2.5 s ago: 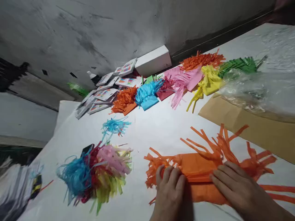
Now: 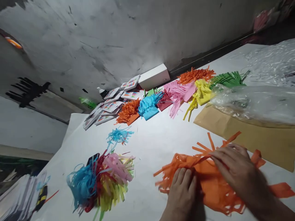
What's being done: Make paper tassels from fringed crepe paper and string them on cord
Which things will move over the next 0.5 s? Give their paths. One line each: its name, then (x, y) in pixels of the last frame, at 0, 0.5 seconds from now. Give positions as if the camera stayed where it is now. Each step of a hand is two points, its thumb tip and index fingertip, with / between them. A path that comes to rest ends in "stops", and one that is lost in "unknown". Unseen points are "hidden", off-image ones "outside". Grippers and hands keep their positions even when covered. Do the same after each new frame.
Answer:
orange fringed crepe paper: (198, 160) (199, 148)
left hand: (201, 185)/(199, 176) (207, 186)/(206, 185)
right hand: (216, 156)/(209, 157) (205, 122)/(201, 127)

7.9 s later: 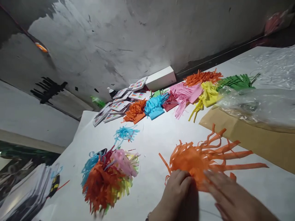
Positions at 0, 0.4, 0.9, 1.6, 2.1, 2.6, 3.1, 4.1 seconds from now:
orange fringed crepe paper: (198, 167) (200, 178) (196, 177) (191, 174) (189, 172) (193, 181) (188, 179) (195, 179)
left hand: (192, 182)/(196, 183) (187, 183)/(187, 162) (157, 198)/(166, 183) (178, 175)/(180, 181) (178, 175)/(180, 169) (180, 187)/(186, 190) (178, 179)/(180, 183) (181, 181)/(184, 185)
right hand: (218, 195)/(200, 182) (220, 200)/(204, 191) (222, 199)/(204, 193) (204, 162)/(206, 171) (208, 184)/(194, 181) (207, 176)/(207, 186) (206, 181)/(193, 181) (213, 174)/(206, 175)

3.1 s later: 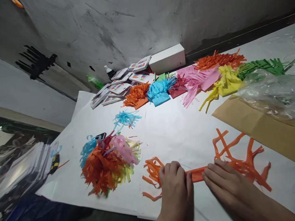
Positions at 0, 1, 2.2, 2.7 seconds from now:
orange fringed crepe paper: (197, 175) (205, 175) (212, 182) (210, 177)
left hand: (184, 173)/(187, 177) (188, 175)/(192, 180) (196, 181)/(202, 186) (203, 179)/(205, 187)
right hand: (220, 180)/(204, 178) (228, 172)/(218, 172) (232, 180)/(225, 185) (226, 186)/(219, 191)

